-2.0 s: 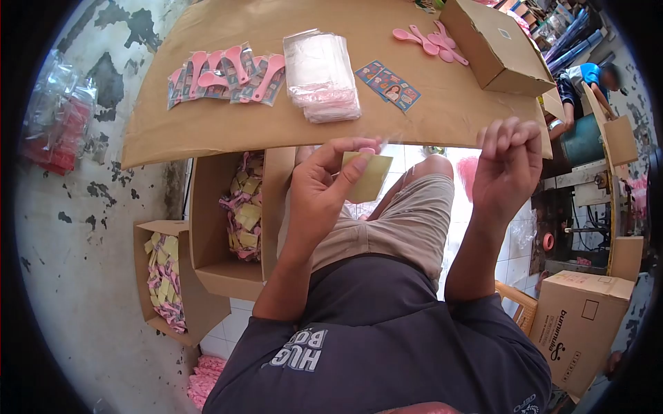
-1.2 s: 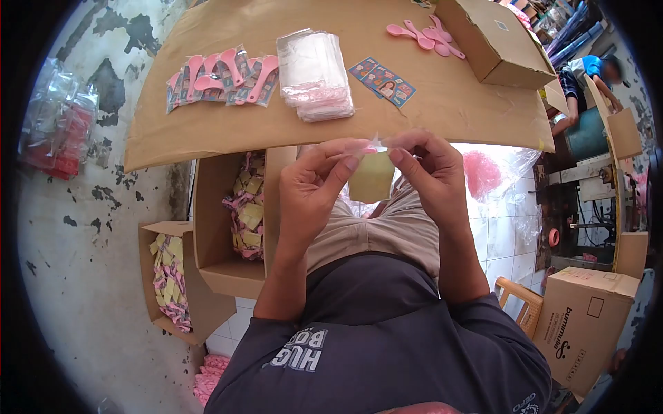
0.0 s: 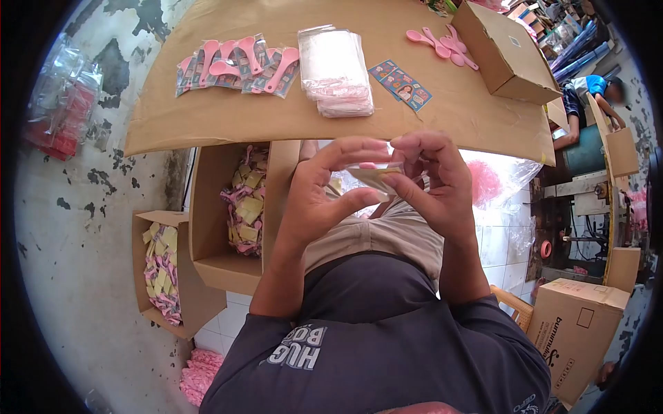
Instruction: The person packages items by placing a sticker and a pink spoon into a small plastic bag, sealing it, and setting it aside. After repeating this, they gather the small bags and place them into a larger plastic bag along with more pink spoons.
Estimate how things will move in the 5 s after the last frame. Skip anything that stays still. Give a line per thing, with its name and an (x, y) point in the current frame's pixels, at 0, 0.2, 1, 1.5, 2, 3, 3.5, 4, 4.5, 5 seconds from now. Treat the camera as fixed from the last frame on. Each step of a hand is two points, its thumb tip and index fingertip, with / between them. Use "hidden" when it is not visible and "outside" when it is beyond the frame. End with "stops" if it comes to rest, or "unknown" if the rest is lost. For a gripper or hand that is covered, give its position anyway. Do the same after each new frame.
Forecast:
bagged pink spoon with card: (373, 178) (380, 178) (402, 224) (241, 51) stops
small clear plastic bag: hidden hidden hidden hidden hidden hidden (330, 60) (324, 39) (308, 40) (299, 40)
left hand: (378, 192)/(378, 140) (378, 187)/(383, 164) (395, 226)/(409, 212) (224, 71)/(230, 46) (262, 81)/(264, 65) (226, 153)/(230, 145) (305, 49)/(289, 63) (312, 46)/(304, 53) (293, 38)/(293, 39) (314, 42)/(315, 44)
right hand: (390, 175)/(400, 140) (399, 176)/(409, 141) (411, 172)/(386, 181) (424, 219)/(418, 219) (459, 204)/(464, 197) (409, 47)/(411, 28) (435, 35)/(437, 27) (440, 34)/(441, 30) stops

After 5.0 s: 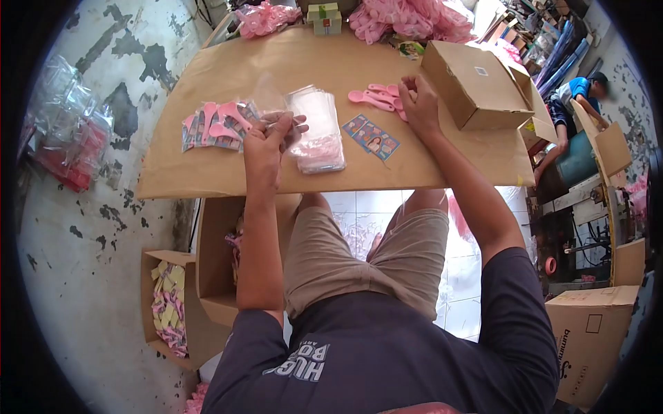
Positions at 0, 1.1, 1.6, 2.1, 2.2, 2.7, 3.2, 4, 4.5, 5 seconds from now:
small clear plastic bag: (276, 112) (283, 160) (285, 166) (314, 163) (320, 166) (325, 171) (327, 181) (296, 186) (264, 200) (247, 193)
blue picture sticker card: (378, 143) (380, 129) (361, 167) (348, 181) (353, 182) (340, 178) (336, 185) (297, 186) (267, 199) (249, 191)
left hand: (287, 113)/(289, 113) (281, 155)/(280, 142) (279, 159)/(280, 144) (314, 158)/(316, 145) (324, 160)/(327, 149) (331, 170)/(333, 157) (327, 176)/(308, 137) (287, 158)/(295, 144) (242, 181)/(256, 158) (218, 177)/(231, 158)
right hand: (402, 82)/(406, 78) (382, 139)/(393, 124) (365, 182)/(369, 174) (360, 191)/(357, 190) (363, 191)/(360, 191) (354, 187)/(351, 184) (352, 189)/(346, 184) (355, 208)/(357, 198) (373, 97)/(376, 92) (389, 120)/(394, 115)

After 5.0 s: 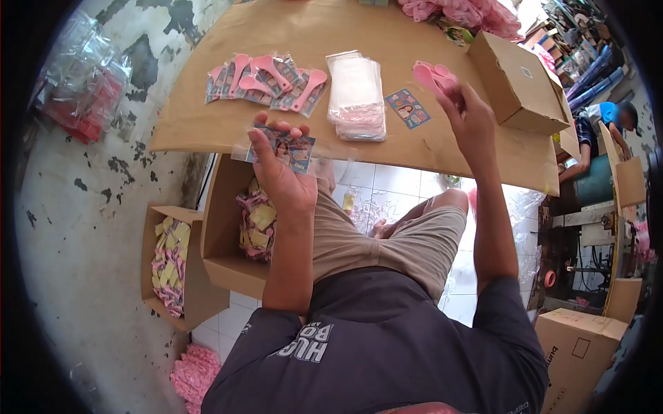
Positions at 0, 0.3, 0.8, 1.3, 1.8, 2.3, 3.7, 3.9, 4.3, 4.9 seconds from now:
small clear plastic bag: (282, 151) (301, 142) (364, 161) (356, 162) (407, 186) (394, 203) (394, 198) (394, 201) (391, 208) (306, 112)
blue picture sticker card: (282, 150) (301, 140) (367, 163) (357, 165) (410, 188) (396, 207) (397, 200) (397, 203) (393, 209) (310, 114)
pink plastic spoon: (432, 83) (390, 181) (364, 159) (353, 159) (412, 186) hidden hidden hidden hidden (302, 113)
left hand: (251, 129)/(266, 111) (271, 122)/(289, 100) (340, 131)/(370, 118) (345, 131)/(372, 122) (379, 155)/(397, 138) (409, 187)/(404, 150) (392, 181)/(397, 168) (384, 183)/(391, 172) (377, 193)/(379, 183) (320, 128)/(316, 104)
right hand: (439, 100)/(444, 96) (408, 191)/(407, 183) (398, 191)/(406, 172) (433, 188)/(430, 174) (416, 191)/(426, 156) (428, 170)/(440, 151) (422, 182)/(417, 173) (425, 185)/(421, 182) (416, 195)/(417, 193) (420, 192)/(423, 185)

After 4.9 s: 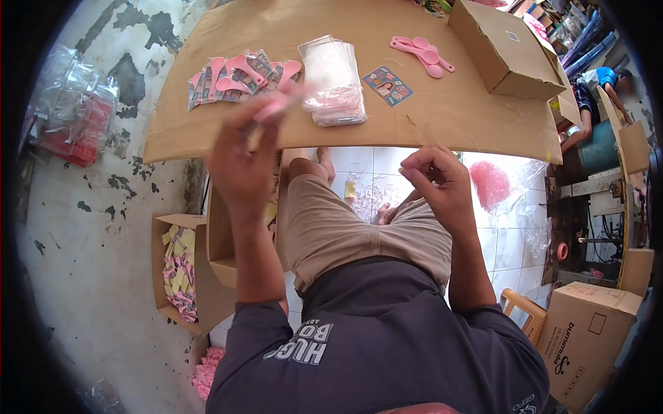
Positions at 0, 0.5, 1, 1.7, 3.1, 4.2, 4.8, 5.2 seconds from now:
small clear plastic bag: (278, 103) (272, 61) stops
blue picture sticker card: (278, 106) (271, 63) stops
pink plastic spoon: (273, 106) (271, 59) stops
small clear plastic bag: hidden (329, 75) (321, 68) (289, 46) (327, 113) (353, 127) (331, 132) (280, 133)
blue picture sticker card: (387, 86) (387, 86) (389, 80) (404, 75) (377, 125) (368, 136) (336, 133) (280, 134)
left hand: (281, 117)/(272, 94) (278, 88)/(278, 87) (318, 74)/(300, 77) (289, 67)/(286, 66) (332, 100)/(335, 91) (362, 118)/(343, 81) (338, 112)/(342, 87) (261, 106)/(274, 93)
right hand: (405, 170)/(407, 163) (422, 132)/(424, 130) (387, 88)/(409, 77) (405, 75)/(414, 84) (382, 138)/(380, 136) (386, 139)/(382, 134) (364, 142)/(381, 137) (423, 89)/(425, 86)

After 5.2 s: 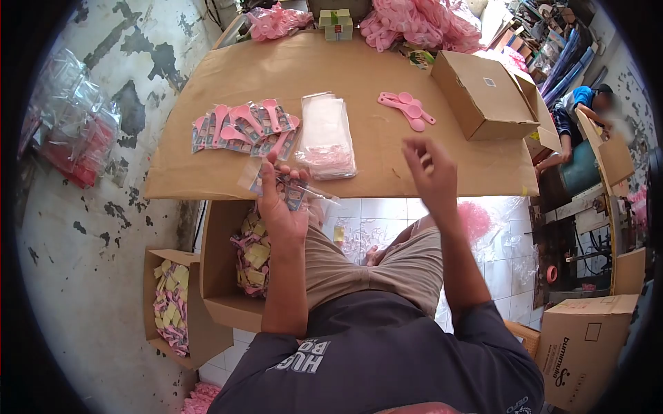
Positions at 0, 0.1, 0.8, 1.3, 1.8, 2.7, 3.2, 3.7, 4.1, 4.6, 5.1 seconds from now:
small clear plastic bag: (284, 187) (288, 191) (261, 194) (318, 194) (341, 196) (368, 210) (377, 225) (375, 228) (354, 223) (359, 222) (374, 236)
blue picture sticker card: (283, 187) (286, 190) (251, 194) (312, 190) (341, 197) (367, 214) (377, 229) (375, 232) (352, 225) (359, 224) (374, 236)
pink plastic spoon: (404, 109) (404, 109) (398, 148) (331, 199) (340, 189) (368, 214) hidden hidden hidden hidden (377, 238)
left hand: (267, 162)/(277, 149) (269, 168)/(280, 154) (224, 185)/(235, 163) (285, 172)/(306, 151) (329, 174)/(346, 160) (353, 197)/(363, 173) (383, 212)/(380, 174) (382, 225)/(378, 185) (356, 210)/(358, 190) (356, 207)/(359, 192) (351, 212)/(354, 209)
right hand: (406, 148)/(408, 145) (413, 122)/(414, 116) (410, 161)/(412, 159) (366, 221)/(363, 204) (372, 223)/(386, 197) (375, 209)/(385, 170) (401, 189)/(404, 172) (398, 183)/(398, 175) (474, 156)/(471, 164) (379, 206)/(377, 193) (401, 212)/(391, 214)

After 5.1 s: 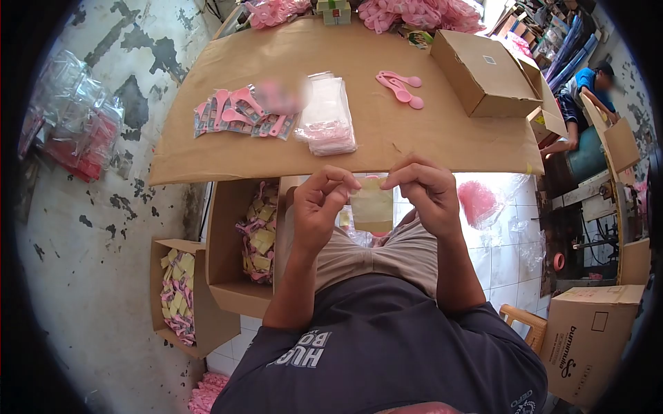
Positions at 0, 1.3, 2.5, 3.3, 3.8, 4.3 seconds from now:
small clear plastic bag: (372, 205) (197, 115) hidden hidden hidden hidden
pink plastic spoon: (375, 207) (198, 112) hidden hidden hidden hidden
bunch of bagged pink spoons: (246, 112) (249, 110) (182, 207) (252, 220) hidden hidden
left hand: (349, 181)/(351, 178) (203, 103)/(190, 107) (160, 229)/(162, 211) (255, 229)/(253, 229) (286, 267)/(281, 259) (285, 267)/(277, 258)
right hand: (399, 181)/(389, 182) (296, 127)/(303, 91) (169, 224)/(155, 200) (249, 206)/(241, 184) (368, 214)/(367, 199) (444, 237)/(453, 236)

